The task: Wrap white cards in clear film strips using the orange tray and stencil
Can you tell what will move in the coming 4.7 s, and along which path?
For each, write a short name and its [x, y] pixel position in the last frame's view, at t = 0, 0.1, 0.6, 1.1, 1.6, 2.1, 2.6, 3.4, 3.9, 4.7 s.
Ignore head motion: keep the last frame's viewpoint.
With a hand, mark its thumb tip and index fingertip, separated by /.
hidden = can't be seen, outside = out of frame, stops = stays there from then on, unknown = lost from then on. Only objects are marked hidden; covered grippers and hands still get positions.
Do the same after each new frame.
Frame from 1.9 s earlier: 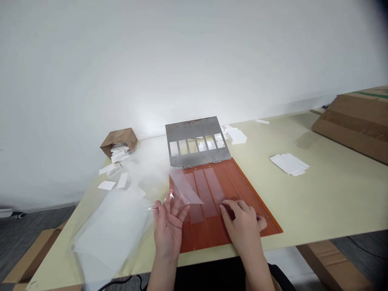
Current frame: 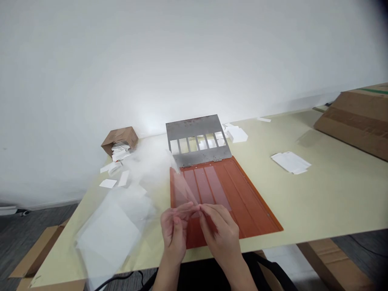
clear backing sheet: [161, 190] [161, 190] [164, 191] [167, 193] [169, 193] [177, 187] [176, 186] [176, 186] [168, 188] [175, 192]
frosted film strip: [186, 186] [185, 185] [189, 183] [190, 179] [192, 179] [202, 175] [199, 175] [199, 176] [193, 183] [199, 193]
left hand: [177, 221]/[177, 213] [177, 220]/[177, 213] [179, 222]/[182, 217] [184, 222]/[192, 215] [184, 222]/[190, 214] [183, 221]/[187, 215] [182, 220]/[185, 213] [180, 220]/[184, 213] [180, 220]/[181, 209] [187, 213]/[193, 201]
right hand: [204, 214]/[199, 208] [205, 213]/[199, 209] [208, 214]/[202, 209] [211, 213]/[205, 209] [210, 214]/[205, 212] [212, 214]/[206, 215] [212, 215]/[206, 215] [213, 217]/[207, 217] stops

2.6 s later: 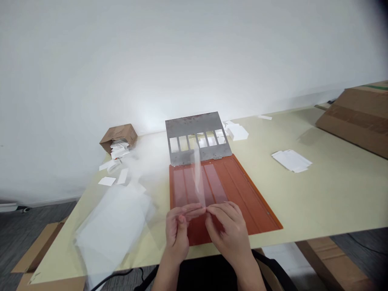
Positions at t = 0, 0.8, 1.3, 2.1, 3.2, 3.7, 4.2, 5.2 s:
clear backing sheet: [175, 184] [175, 185] [167, 186] [174, 190] [177, 193] [179, 192] [194, 188] [191, 191]
frosted film strip: [199, 173] [199, 174] [192, 181] [199, 191] [202, 190] [208, 186] [226, 190] [241, 189]
frosted film strip: hidden hidden hidden [191, 192] [193, 194] [196, 193] [210, 187] [211, 195]
left hand: [181, 218]/[184, 212] [179, 219]/[183, 211] [178, 218]/[180, 208] [186, 211]/[192, 199] [208, 221]/[187, 197] [207, 219]/[187, 198] [242, 247]/[208, 198] [194, 193]/[180, 182]
right hand: [211, 214]/[205, 213] [212, 215]/[206, 216] [214, 215]/[209, 217] [214, 213]/[209, 216] [220, 207]/[216, 209] [227, 205]/[223, 207] [246, 205]/[242, 207] [265, 210]/[260, 212]

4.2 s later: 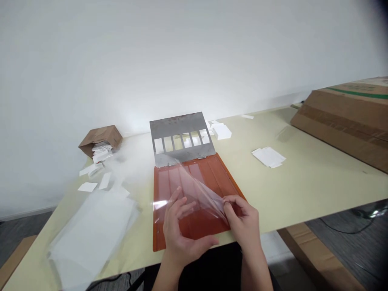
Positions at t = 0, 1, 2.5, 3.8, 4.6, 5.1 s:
clear backing sheet: [173, 190] [172, 194] [131, 210] [134, 211] [136, 201] [143, 201]
frosted film strip: [205, 190] [219, 188] [211, 183] [208, 188] stops
frosted film strip: [189, 188] [191, 196] [172, 204] [163, 198] [168, 196] [175, 194]
left hand: [217, 244]/[186, 200] [174, 195]/[161, 185] [158, 225]/[133, 216] [158, 236]/[128, 241] [155, 240]/[134, 247] [156, 244]/[136, 255]
right hand: [226, 203]/[222, 205] [243, 206]/[239, 208] [219, 200]/[216, 195] [181, 243]/[173, 242] [186, 241]/[174, 242] [187, 242]/[177, 245]

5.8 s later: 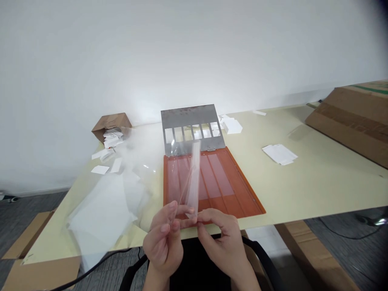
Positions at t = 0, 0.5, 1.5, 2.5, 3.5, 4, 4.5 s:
clear backing sheet: [165, 182] [170, 185] [170, 183] [204, 166] [202, 162] [198, 163] [190, 162]
frosted film strip: [194, 179] [199, 177] [203, 179] [242, 184] [242, 182] [237, 182] [224, 173]
left hand: [174, 223]/[167, 229] [181, 228]/[171, 228] [171, 223]/[167, 225] [199, 173]/[203, 153] [194, 165]/[190, 150] [189, 166]/[185, 150] [184, 163]/[179, 149]
right hand: [200, 223]/[193, 227] [203, 224]/[195, 227] [209, 219]/[202, 221] [257, 202]/[254, 205] [258, 203]/[255, 205] [258, 203]/[254, 206] [244, 192]/[242, 186]

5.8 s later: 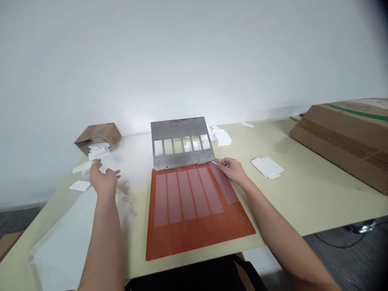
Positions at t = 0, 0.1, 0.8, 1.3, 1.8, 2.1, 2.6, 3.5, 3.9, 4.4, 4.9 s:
frosted film strip: [225, 184] [224, 184] [221, 188] [220, 188] [216, 191] [216, 191] [216, 191] hidden hidden hidden hidden
hinged metal stencil: [182, 144] [182, 144] [182, 144] [182, 144] [182, 146] [183, 143] [174, 153] [177, 188] [193, 191] [203, 196] [207, 197]
right hand: [217, 165]/[219, 167] [218, 166]/[218, 166] [217, 171]/[216, 173] [213, 165]/[212, 166] [170, 126]/[175, 122] [168, 121]/[177, 123] [178, 140]/[184, 131] [187, 199]/[197, 197] [202, 214]/[205, 204] [205, 228]/[209, 216] [210, 233]/[211, 219]

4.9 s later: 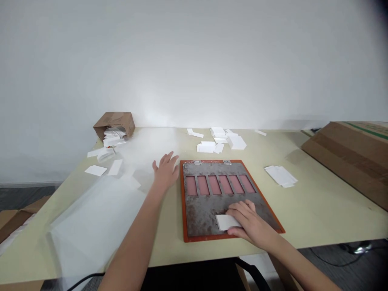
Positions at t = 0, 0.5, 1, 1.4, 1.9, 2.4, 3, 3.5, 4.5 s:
small bunch of white cards: [206, 147] [206, 147] [206, 147] [206, 147] [206, 147] [206, 147] [203, 146] [198, 146] [185, 153]
left hand: [175, 166]/[179, 158] [191, 171]/[195, 165] [173, 160]/[176, 157] [161, 151]/[170, 151] [146, 153]/[162, 146] [148, 153]/[168, 150] [154, 151]/[172, 148] [159, 151]/[171, 149] [181, 160]/[182, 157]
right hand: [228, 231]/[227, 218] [228, 232]/[226, 218] [225, 186]/[220, 180] [173, 176]/[166, 161] [167, 147]/[164, 138] [198, 142]/[194, 138] [208, 150]/[205, 145] [201, 149]/[200, 149] [190, 155]/[186, 151]

